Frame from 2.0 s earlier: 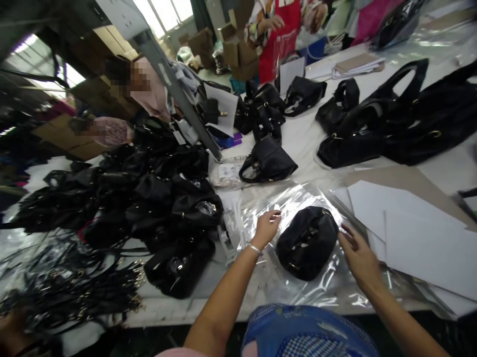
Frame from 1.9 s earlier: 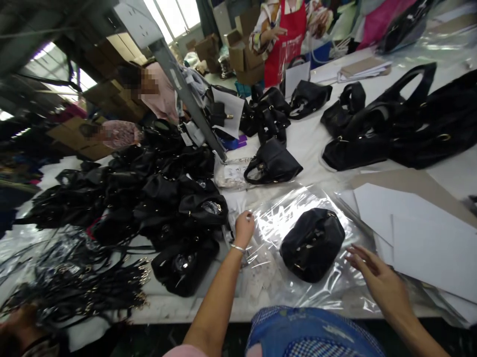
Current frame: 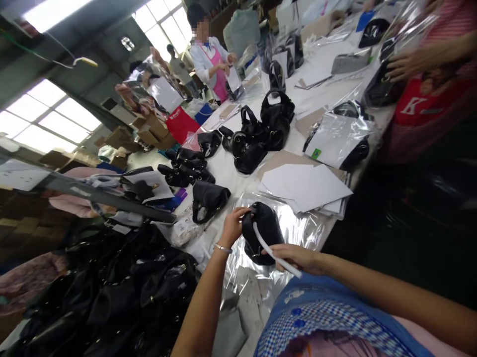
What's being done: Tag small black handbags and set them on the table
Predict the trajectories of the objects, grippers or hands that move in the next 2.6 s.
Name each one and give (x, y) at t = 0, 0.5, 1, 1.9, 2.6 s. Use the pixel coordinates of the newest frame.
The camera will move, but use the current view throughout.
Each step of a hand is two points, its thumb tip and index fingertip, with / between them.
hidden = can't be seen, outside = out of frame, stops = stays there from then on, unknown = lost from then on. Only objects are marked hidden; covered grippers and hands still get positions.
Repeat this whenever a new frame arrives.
long white strip: (272, 253) (271, 241) (265, 236) hidden hidden
left hand: (252, 217)/(254, 211) (253, 217)/(253, 212) (252, 218)/(251, 212) (252, 228)/(254, 219) (249, 229)/(254, 222)
right hand: (271, 251)/(264, 253) (269, 236)/(262, 238) (260, 228)/(257, 232) (252, 223)/(247, 221) (262, 219)/(258, 221)

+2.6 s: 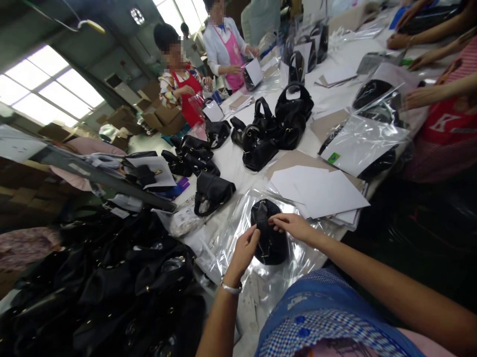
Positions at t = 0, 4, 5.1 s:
small black handbag with gold rings: (269, 232) (184, 146) (257, 252)
left hand: (259, 230)/(263, 222) (217, 210)/(220, 210) (270, 268)/(275, 255)
right hand: (272, 220)/(266, 222) (180, 120)/(193, 124) (276, 249)/(271, 246)

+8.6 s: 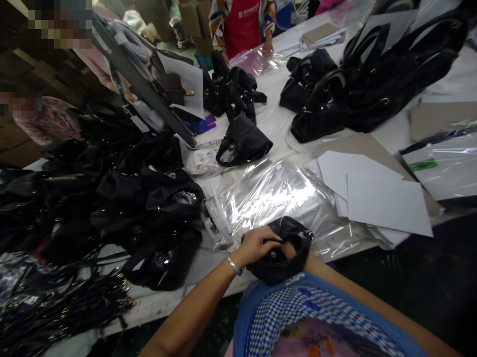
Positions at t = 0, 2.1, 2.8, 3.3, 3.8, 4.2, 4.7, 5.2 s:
small black handbag with gold rings: (279, 252) (296, 217) (285, 210) (289, 217) stops
white barcode hang tag: hidden hidden hidden hidden (240, 261) (235, 264) (254, 281) hidden
left hand: (281, 243)/(284, 242) (293, 184)/(288, 179) (248, 210)/(250, 207) (241, 258)/(242, 254) (243, 271)/(236, 254) (229, 275)/(231, 263) (255, 289)/(259, 276) (272, 259)/(275, 244)

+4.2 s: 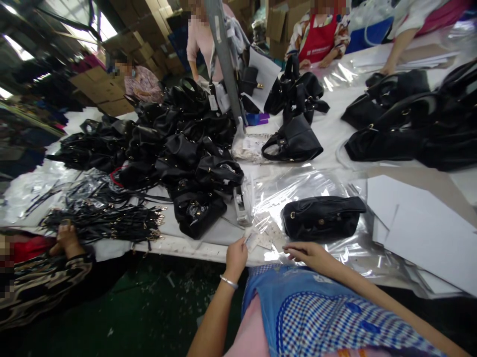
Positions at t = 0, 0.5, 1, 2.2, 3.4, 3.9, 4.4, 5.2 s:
white barcode hang tag: (252, 239) (270, 252) hidden hidden (304, 246) (299, 242) (298, 243) (298, 233)
left hand: (245, 244)/(248, 237) (270, 258)/(275, 252) (298, 236)/(304, 226) (293, 218)/(293, 213) (294, 220)/(295, 222) (296, 220)/(297, 222) (297, 222)/(299, 223) (302, 223)/(304, 222)
right hand: (288, 250)/(282, 250) (274, 229)/(270, 230) (301, 230)/(304, 242) (301, 217)/(302, 216) (305, 228)/(302, 219) (315, 231)/(308, 225) (306, 231)/(298, 229) (311, 226)/(307, 225)

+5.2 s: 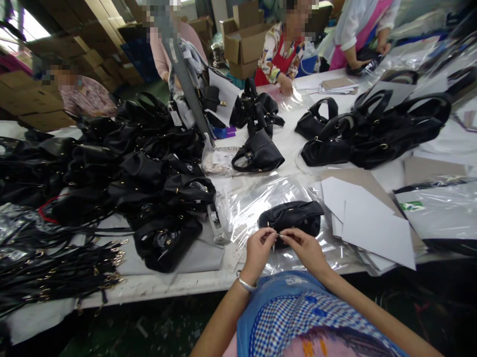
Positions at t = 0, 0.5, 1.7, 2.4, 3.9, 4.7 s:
white barcode hang tag: (274, 245) (276, 245) (277, 244) (277, 245) hidden (285, 254)
left hand: (275, 234)/(277, 233) (280, 238)/(280, 234) (278, 234)/(275, 231) (278, 235)/(276, 231) (282, 243)/(280, 232) (283, 242)/(277, 239)
right hand: (284, 236)/(280, 235) (283, 237)/(281, 233) (282, 236)/(281, 232) (283, 236)/(281, 233) (284, 236)/(282, 234) (289, 256)/(287, 244)

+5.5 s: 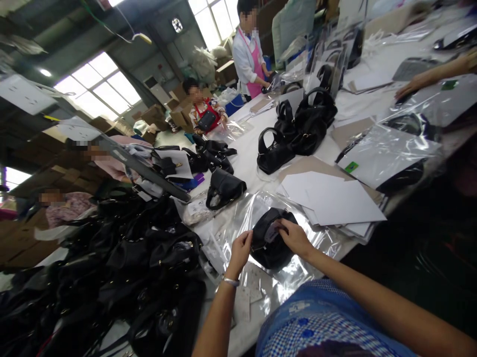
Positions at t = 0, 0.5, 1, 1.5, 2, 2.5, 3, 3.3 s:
left hand: (252, 232)/(256, 233) (264, 240)/(260, 233) (251, 231)/(251, 230) (265, 242)/(259, 235) (260, 238)/(258, 236) (264, 239)/(261, 237) (263, 239)/(260, 235) (267, 240)/(263, 240)
right hand: (280, 229)/(274, 224) (280, 228)/(274, 228) (282, 234)/(274, 237) (271, 228)/(263, 224) (277, 239)/(276, 233) (282, 247)/(276, 240) (284, 248)/(282, 243) (283, 252)/(274, 237)

